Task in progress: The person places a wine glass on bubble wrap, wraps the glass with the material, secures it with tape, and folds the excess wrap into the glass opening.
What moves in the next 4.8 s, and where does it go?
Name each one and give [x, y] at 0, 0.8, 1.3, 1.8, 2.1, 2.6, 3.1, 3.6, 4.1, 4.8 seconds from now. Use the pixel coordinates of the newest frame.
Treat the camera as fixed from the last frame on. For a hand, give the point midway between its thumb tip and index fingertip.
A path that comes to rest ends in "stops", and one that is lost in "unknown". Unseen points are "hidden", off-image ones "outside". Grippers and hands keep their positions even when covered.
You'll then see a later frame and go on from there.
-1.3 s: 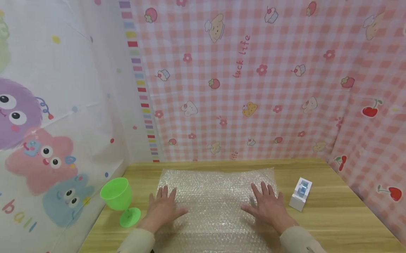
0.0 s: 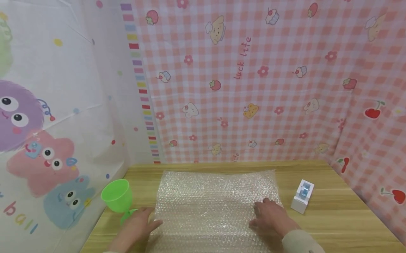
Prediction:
green plastic wine glass: [120, 201] [120, 201] [120, 201] [120, 201] [121, 201] [122, 199] [129, 193] [143, 188] [157, 199] [162, 211]
left hand: [159, 211] [140, 224] [127, 218] [122, 204] [125, 201] [128, 195] [132, 189] [144, 183] [160, 195] [166, 207]

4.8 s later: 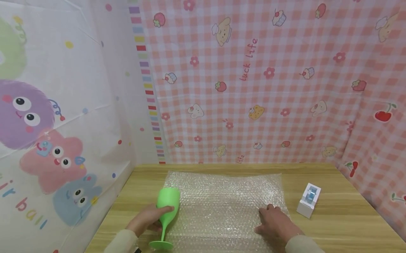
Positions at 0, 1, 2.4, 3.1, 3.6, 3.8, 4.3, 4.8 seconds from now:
right hand: [254, 217] [254, 217] [256, 219] [215, 206] [192, 205] [185, 202] [175, 202] [170, 202]

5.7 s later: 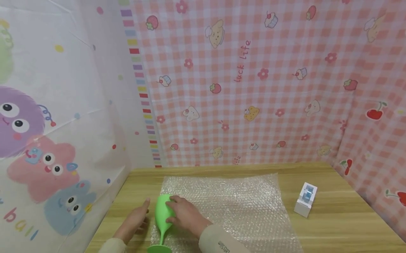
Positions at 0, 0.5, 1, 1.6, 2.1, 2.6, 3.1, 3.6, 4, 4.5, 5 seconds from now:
green plastic wine glass: [164, 218] [164, 218] [165, 218] [167, 217] [168, 217] [171, 217] [173, 218] [175, 218] [177, 218] [180, 217] [182, 217]
left hand: [151, 202] [151, 210] [155, 220] [156, 220] [163, 213] [163, 209] [169, 205] [172, 206] [167, 205] [171, 205] [175, 203]
right hand: [167, 207] [168, 208] [168, 207] [171, 208] [172, 209] [176, 209] [179, 209] [178, 208] [181, 208] [186, 208] [189, 208]

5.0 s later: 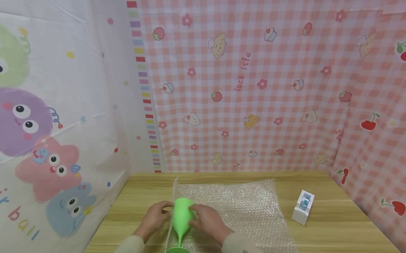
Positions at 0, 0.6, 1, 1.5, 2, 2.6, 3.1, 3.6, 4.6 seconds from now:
green plastic wine glass: [181, 221] [186, 220] [188, 220] [190, 220] [190, 221] [190, 221] [191, 221] stops
left hand: [175, 206] [180, 205] [184, 205] [188, 205] [190, 205] [191, 205] [189, 203] [188, 204] [193, 205]
right hand: [189, 212] [193, 212] [196, 211] [198, 213] [194, 206] [191, 207] [193, 207] [194, 207] [197, 207]

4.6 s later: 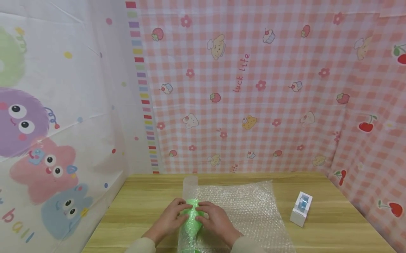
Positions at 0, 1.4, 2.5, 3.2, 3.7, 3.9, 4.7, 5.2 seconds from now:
green plastic wine glass: [192, 221] [198, 221] [199, 221] [201, 221] stops
left hand: [191, 207] [197, 207] [198, 207] stops
right hand: [195, 209] [201, 208] [204, 207] [206, 208] stops

